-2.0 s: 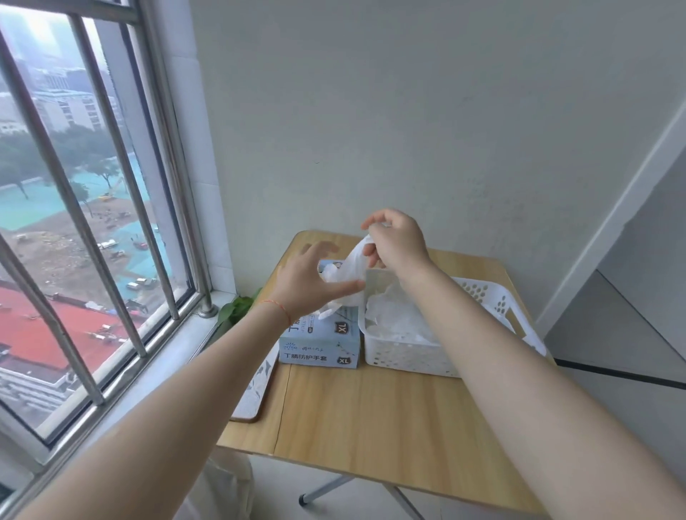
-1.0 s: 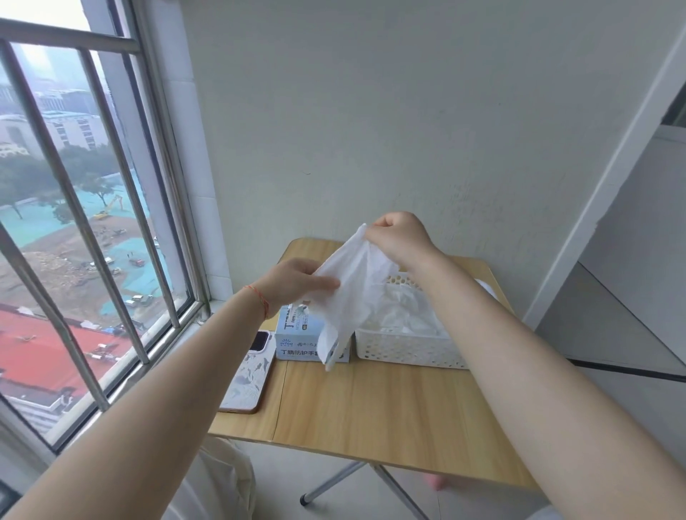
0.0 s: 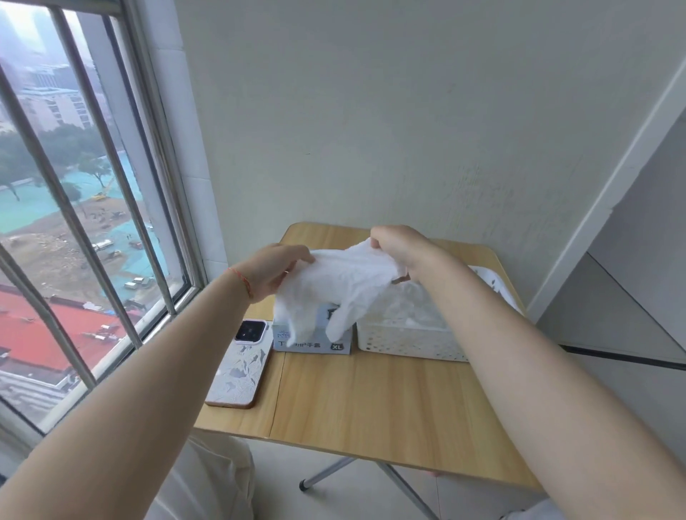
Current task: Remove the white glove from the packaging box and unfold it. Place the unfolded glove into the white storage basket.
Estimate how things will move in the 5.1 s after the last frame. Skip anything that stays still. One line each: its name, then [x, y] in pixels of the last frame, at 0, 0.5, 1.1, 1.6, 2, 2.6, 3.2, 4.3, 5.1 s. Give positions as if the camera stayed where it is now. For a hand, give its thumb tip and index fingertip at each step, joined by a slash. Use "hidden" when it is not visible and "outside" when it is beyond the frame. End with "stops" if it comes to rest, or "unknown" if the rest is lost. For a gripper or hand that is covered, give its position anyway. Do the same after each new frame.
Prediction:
white disposable glove: [334, 284] [416, 293] [458, 304] [456, 303] [461, 304] [440, 303] stops
white disposable glove: hidden hidden [334, 270] [334, 270] [334, 270] [338, 277] [318, 262] [342, 293] [391, 284]
left hand: [315, 266]/[314, 270] [388, 265]/[386, 268] [441, 316]/[435, 287] [412, 322]/[429, 286] [428, 319]/[424, 284] [324, 262]/[325, 254] [310, 273]/[299, 286] [345, 270]/[338, 271] [372, 255]/[369, 264]
right hand: [376, 247]/[376, 246] [453, 276]/[454, 276] [487, 294]/[476, 268] [485, 297]/[473, 277] [487, 302]/[480, 278] [371, 260]/[368, 266] [336, 231]/[337, 232] [354, 236]/[362, 243] [429, 252]/[434, 265]

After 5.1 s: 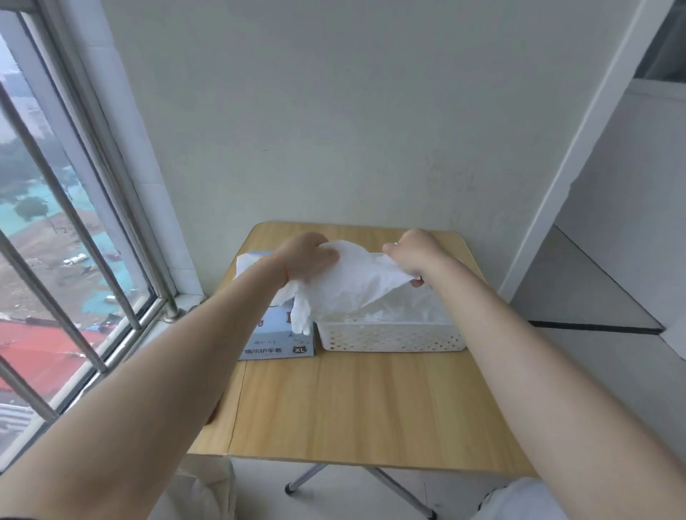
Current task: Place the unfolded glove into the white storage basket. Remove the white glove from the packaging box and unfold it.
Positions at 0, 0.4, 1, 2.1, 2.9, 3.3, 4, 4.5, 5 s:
white disposable glove: [345, 281] [399, 289] [414, 295] [408, 288] stops
white disposable glove: hidden [269, 274] [269, 274] [265, 269] [263, 262] [270, 274] [246, 251] [285, 256] [318, 278]
left hand: [330, 251]/[326, 261] [386, 261]/[377, 259] [397, 318]/[396, 274] [244, 253]/[240, 267] [265, 212]/[272, 215] [273, 238]/[272, 237] [242, 215]/[252, 199] [277, 257]/[279, 257] [305, 260]/[310, 263]
right hand: [387, 244]/[393, 256] [447, 261]/[447, 261] [458, 284]/[446, 258] [297, 245]/[295, 242] [279, 248]/[284, 248] [284, 242]/[293, 237] [287, 218]/[291, 212] [314, 172]/[313, 173] [383, 244]/[386, 246]

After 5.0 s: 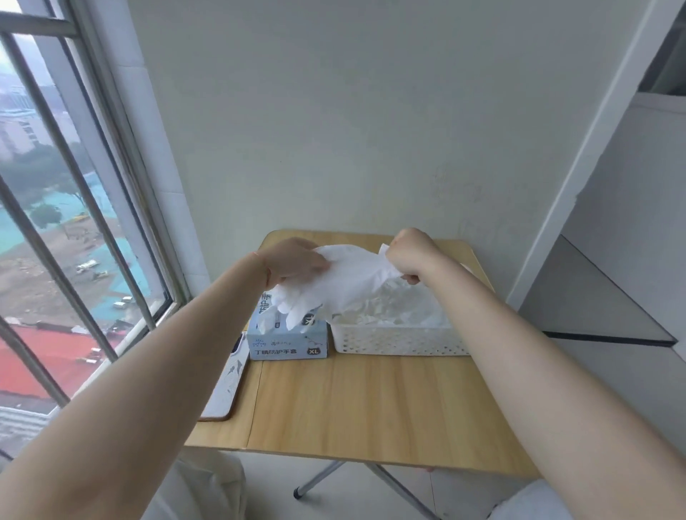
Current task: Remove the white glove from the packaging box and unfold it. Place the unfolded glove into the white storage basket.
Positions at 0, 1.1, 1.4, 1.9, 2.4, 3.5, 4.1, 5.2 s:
white disposable glove: [338, 281] [408, 293] stops
white disposable glove: [283, 296] [283, 296] [283, 296] [283, 293] [281, 276] [285, 268] [301, 270] [370, 293]
left hand: [322, 266]/[327, 268] [379, 279]/[382, 271] [310, 264]/[314, 261] [267, 279]/[267, 277] [271, 241]/[272, 242] [258, 233]/[254, 235] [303, 240]/[302, 242] [341, 275]/[334, 277]
right hand: [396, 251]/[399, 253] [458, 284]/[452, 263] [378, 262]/[374, 266] [310, 267]/[304, 270] [313, 257]/[308, 257] [316, 249]/[316, 242] [317, 213]/[319, 214] [418, 277]/[414, 272]

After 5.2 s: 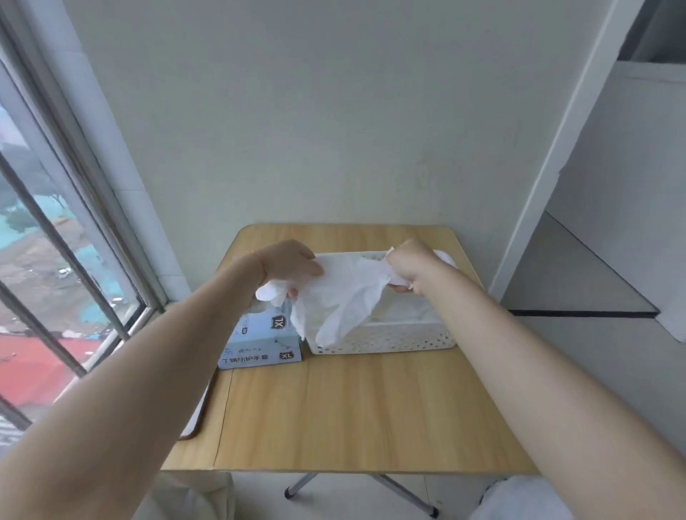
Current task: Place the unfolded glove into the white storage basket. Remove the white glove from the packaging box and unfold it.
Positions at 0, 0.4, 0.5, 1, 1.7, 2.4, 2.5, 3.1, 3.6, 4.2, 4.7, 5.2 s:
white disposable glove: [341, 292] [386, 292] [386, 292] [393, 294] [353, 300] stops
white disposable glove: hidden hidden hidden hidden [263, 280] [243, 272] [249, 273] [255, 277] [254, 284] [264, 276] [264, 271] [271, 260]
left hand: [311, 272]/[303, 275] [354, 261]/[352, 249] [380, 269]/[378, 255] [387, 292]/[374, 269] [265, 298]/[245, 278] [275, 320]/[234, 273] [274, 312]/[235, 269] [210, 278]/[228, 278] [282, 322]/[269, 295] [278, 343]/[259, 271] [279, 340]/[261, 287] [283, 339]/[266, 280]
right hand: [393, 270]/[389, 265] [439, 262]/[432, 244] [440, 268]/[432, 242] [429, 270]/[424, 249] [270, 275]/[273, 268] [264, 241]/[266, 243] [268, 250]/[271, 246] [273, 254]/[283, 263] [272, 274]/[280, 260] [300, 249]/[292, 249] [281, 215]/[296, 232] [297, 204]/[309, 224]

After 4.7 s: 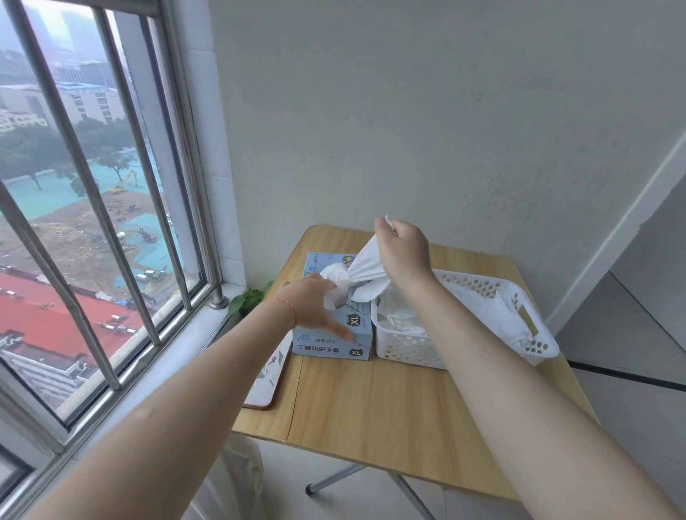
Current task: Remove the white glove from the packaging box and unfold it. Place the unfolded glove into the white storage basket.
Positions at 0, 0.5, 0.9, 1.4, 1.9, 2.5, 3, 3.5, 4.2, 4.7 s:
white disposable glove: [364, 270] [373, 261] [391, 255] [390, 289] [381, 291] [379, 295] [439, 309] [455, 315] [470, 314] [470, 314]
left hand: [354, 337]/[336, 285] [357, 336]/[343, 279] [360, 274]/[345, 248] [387, 282]/[387, 283] [362, 279]/[350, 282] [365, 272]/[359, 278] [435, 283]/[427, 280] [462, 333]/[453, 291] [361, 261]/[365, 255] [317, 261]/[318, 266]
right hand: [381, 221]/[397, 239] [399, 214]/[412, 234] [384, 213]/[395, 229] [419, 214]/[427, 223] [410, 240]/[420, 242] [421, 257]/[427, 267] [506, 284]/[499, 287] [515, 308]/[507, 285] [405, 264]/[407, 270] [332, 277]/[339, 283]

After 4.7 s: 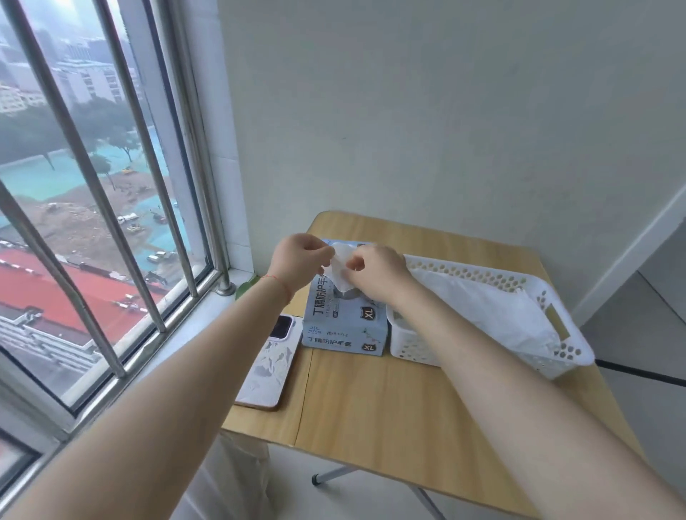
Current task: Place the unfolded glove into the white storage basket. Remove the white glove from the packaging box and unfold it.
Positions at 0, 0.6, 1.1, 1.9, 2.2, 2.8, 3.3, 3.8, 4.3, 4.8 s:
white disposable glove: [340, 268] [357, 265] [378, 237] [402, 228] [388, 274] [391, 296] [420, 303] [426, 295] [430, 299] [466, 315]
crumpled white glove: hidden hidden [353, 274] [335, 301] stops
left hand: [328, 252]/[330, 258] [355, 231]/[352, 232] [382, 196]/[378, 201] [403, 197]/[406, 199] [398, 233]/[407, 230] [409, 278]/[402, 270] [414, 262]/[408, 267] [411, 287]/[405, 295] [416, 270]/[402, 273] [465, 269]/[466, 262]
right hand: [344, 270]/[351, 276] [377, 219]/[377, 241] [368, 212]/[386, 207] [436, 217]/[436, 192] [433, 233]/[430, 226] [432, 242]/[425, 247] [425, 214]/[426, 219] [465, 212]/[464, 216] [498, 287]/[498, 287] [553, 295]/[538, 269]

